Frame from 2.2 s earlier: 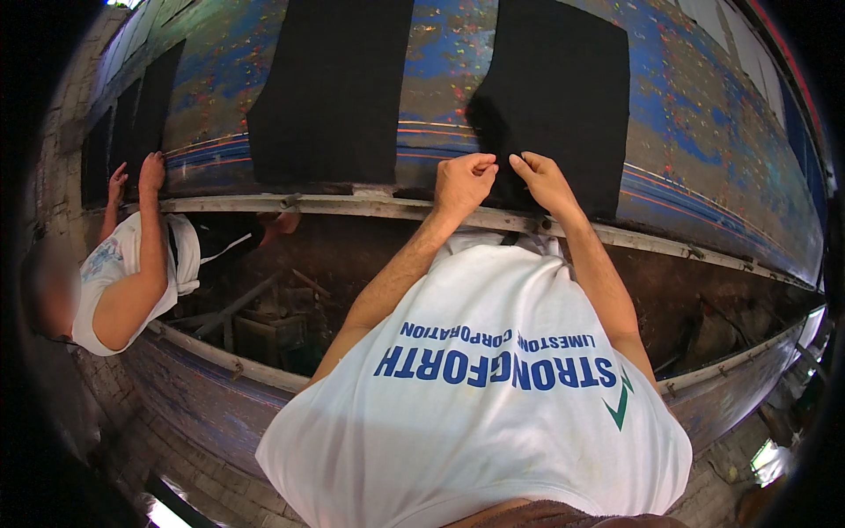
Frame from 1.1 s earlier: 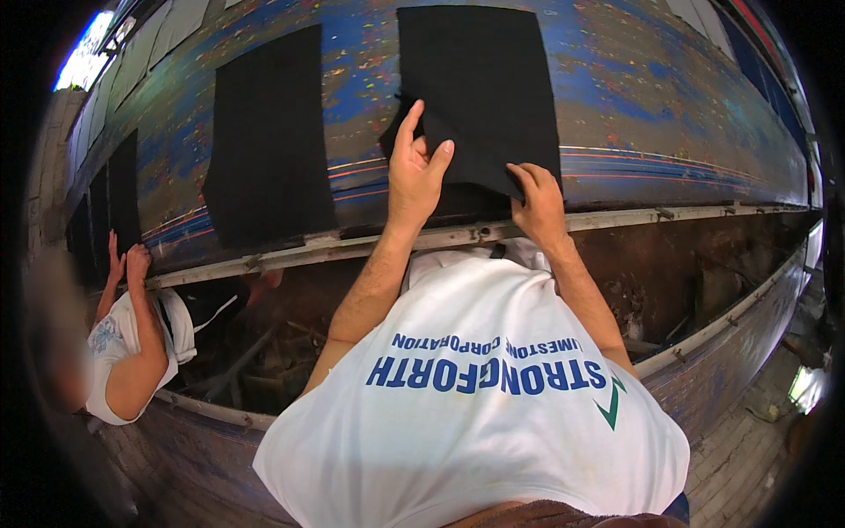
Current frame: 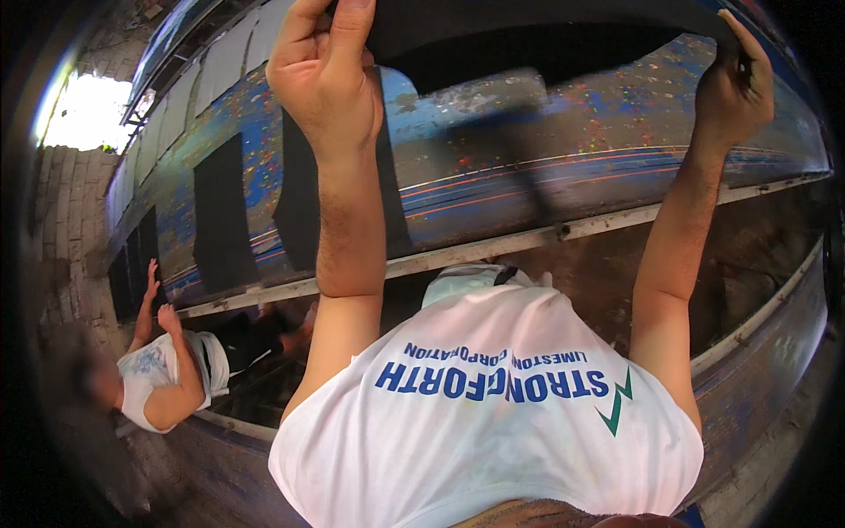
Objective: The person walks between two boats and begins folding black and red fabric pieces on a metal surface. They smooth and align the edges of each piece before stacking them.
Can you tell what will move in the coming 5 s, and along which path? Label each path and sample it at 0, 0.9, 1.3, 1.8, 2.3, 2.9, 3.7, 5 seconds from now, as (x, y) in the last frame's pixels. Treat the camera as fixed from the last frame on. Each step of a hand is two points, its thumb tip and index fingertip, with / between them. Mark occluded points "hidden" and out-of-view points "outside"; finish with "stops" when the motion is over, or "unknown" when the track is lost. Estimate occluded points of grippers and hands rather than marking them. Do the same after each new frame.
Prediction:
black fabric pieces: (528, 33) (541, 129) (545, 128) (545, 126) (543, 126) (545, 128) (669, 134) (671, 123)
left hand: (360, 10)/outside (496, 209)/(484, 192) (533, 194)/(521, 184) (527, 193)/(521, 191) (519, 197)/(513, 195) (534, 189)/(503, 174) (644, 135)/(648, 119) (651, 178)/(644, 172)
right hand: (723, 41)/(725, 24) (598, 207)/(591, 197) (528, 171)/(523, 189) (533, 186)/(540, 196) (535, 185)/(538, 194) (531, 200)/(530, 199) (722, 173)/(723, 159) (715, 175)/(714, 169)

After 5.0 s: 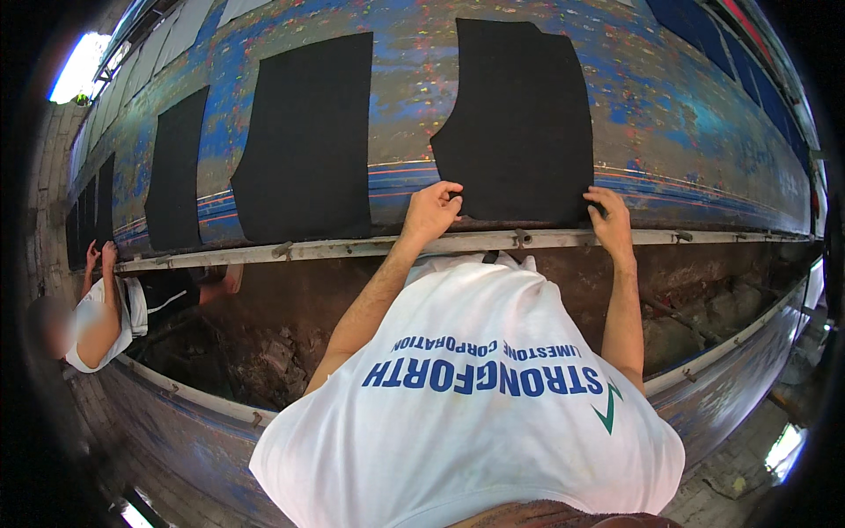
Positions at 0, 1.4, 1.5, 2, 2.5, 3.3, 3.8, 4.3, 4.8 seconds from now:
black fabric pieces: (518, 125) (545, 121) (556, 123) (594, 108) (740, 174) (763, 137) (680, 151) (690, 158) (726, 177)
left hand: (457, 197)/(457, 187) (465, 206)/(460, 166) (479, 206)/(492, 169) (515, 143)/(534, 126) (638, 246)/(645, 220) (731, 105)/(731, 87) (609, 201)/(603, 182) (612, 214)/(605, 200) (728, 237)/(728, 233)
right hand: (589, 203)/(589, 195) (503, 191)/(503, 194) (505, 200)/(502, 194) (597, 195)/(593, 174) (723, 239)/(724, 233) (795, 173)/(792, 164) (674, 209)/(672, 204) (684, 222)/(680, 217) (738, 246)/(735, 241)

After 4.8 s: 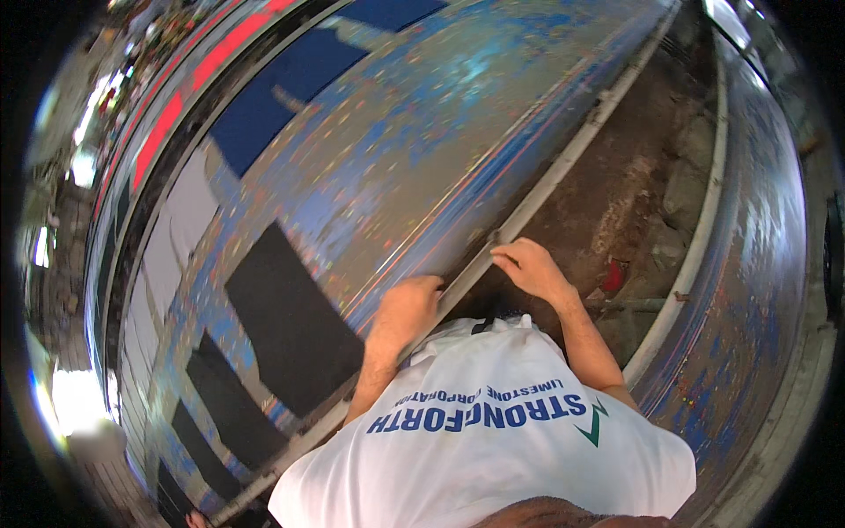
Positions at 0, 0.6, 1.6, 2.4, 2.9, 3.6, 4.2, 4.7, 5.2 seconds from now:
left hand: (438, 300)/(439, 291) (627, 195)/(624, 188) (683, 53)/(688, 55) (688, 18)/(690, 18) (690, 7)/(693, 8) outside outside outside outside
right hand: (498, 259)/(496, 252) (626, 201)/(622, 201) (697, 69)/(695, 68) (698, 38)/(696, 38) (700, 25)/(699, 24) (692, 7)/(690, 6) outside outside outside

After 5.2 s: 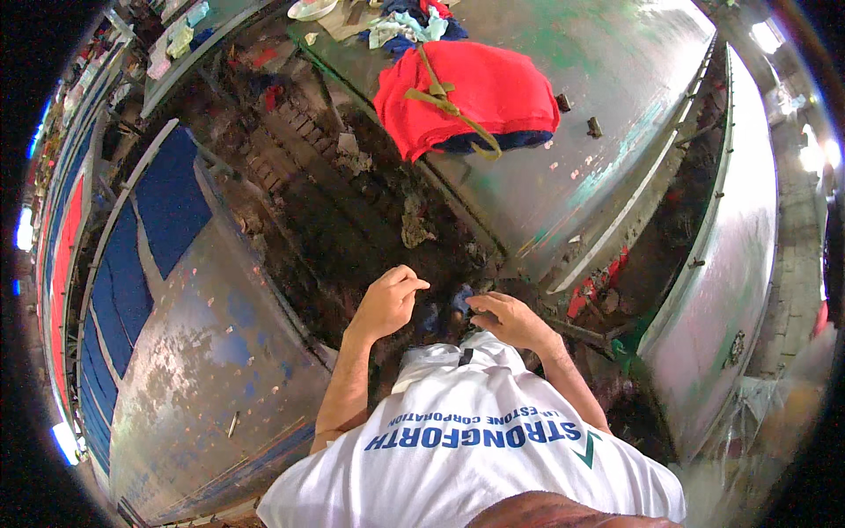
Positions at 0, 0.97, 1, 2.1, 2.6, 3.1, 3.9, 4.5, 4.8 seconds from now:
olive cloth tie strap: (442, 102) (458, 117) (453, 110) (375, 100) (371, 109) stops
left hand: (411, 291)/(425, 287) (470, 120)/(477, 116) (469, 113)/(472, 107) (425, 154)/(425, 146) (420, 151)/(417, 128) (429, 147)/(436, 123) (440, 120)/(435, 120) (441, 125)/(435, 126) (441, 126)/(436, 127)
right hand: (475, 320)/(471, 299) (513, 193)/(514, 182) (509, 180)/(509, 173) (425, 175)/(436, 164) (432, 198)/(429, 184) (463, 196)/(462, 187) (442, 149)/(450, 141) (457, 137)/(452, 146) (457, 147)/(450, 155)

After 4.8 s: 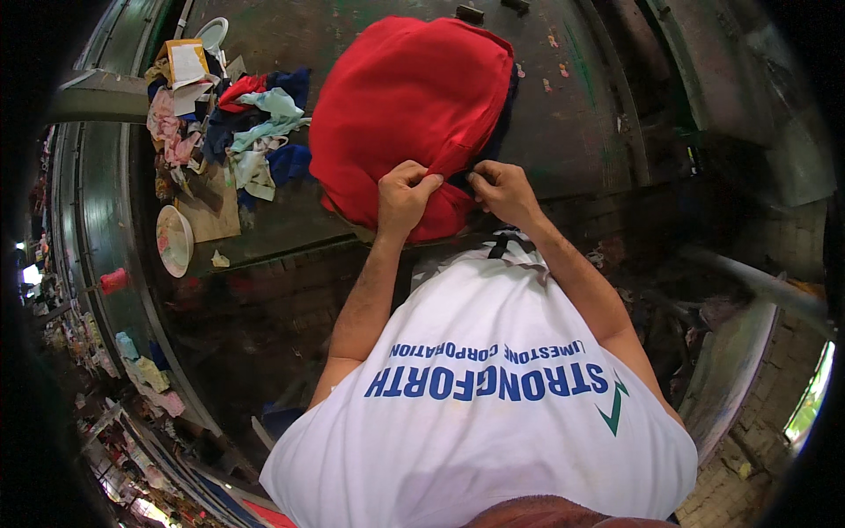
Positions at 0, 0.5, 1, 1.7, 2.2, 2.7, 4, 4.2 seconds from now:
stack of red fabric pieces: (409, 116) (410, 114) (420, 113) (420, 108) (407, 109) (388, 115) (267, 69) (363, 51)
left hand: (438, 177)/(434, 181) (458, 178)/(453, 159) (454, 166)/(450, 157) (439, 172)/(447, 157) (448, 161)/(451, 146) (465, 94)/(467, 74) unknown
right hand: (471, 174)/(470, 183) (468, 171)/(468, 181) (457, 173)/(457, 182) (472, 180)/(467, 164) (478, 143)/(481, 130) (482, 89)/(485, 66) (465, 61)/(404, 11) outside

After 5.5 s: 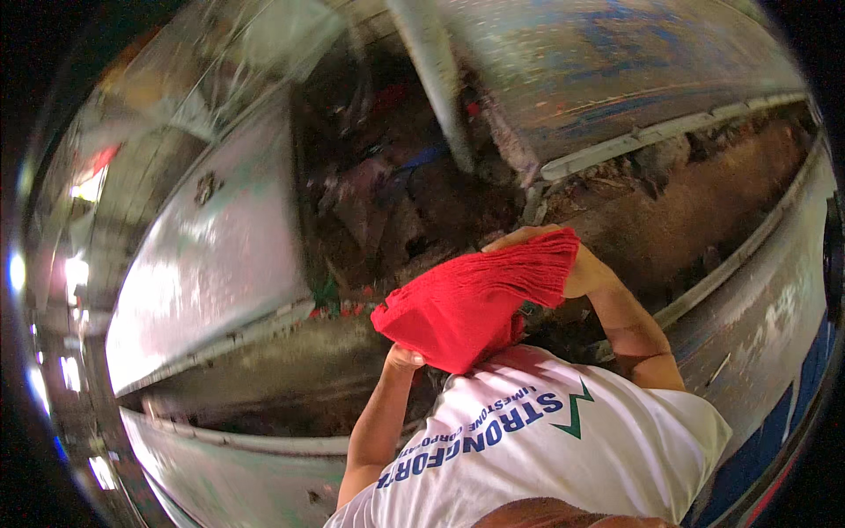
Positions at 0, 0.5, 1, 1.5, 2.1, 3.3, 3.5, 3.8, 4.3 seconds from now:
stack of red fabric pieces: (469, 297) (522, 237) (578, 198) (660, 175) (752, 173) (791, 143) (797, 136) (801, 129) hidden
left hand: (399, 350)/(428, 303) (452, 272)/(444, 235) (496, 188)/(508, 173) (601, 161)/(605, 155) (728, 126)/(736, 123) (782, 118)/(782, 117) (786, 109)/(786, 107) (789, 101)/(789, 99) (799, 106)/(798, 105)
right hand: (510, 285)/(489, 258) (571, 245)/(573, 221) (630, 220)/(656, 196) (696, 193)/(713, 186) (760, 213)/(768, 215) (798, 167)/(800, 171) (804, 162)/(806, 164) (807, 155)/(809, 154) unknown

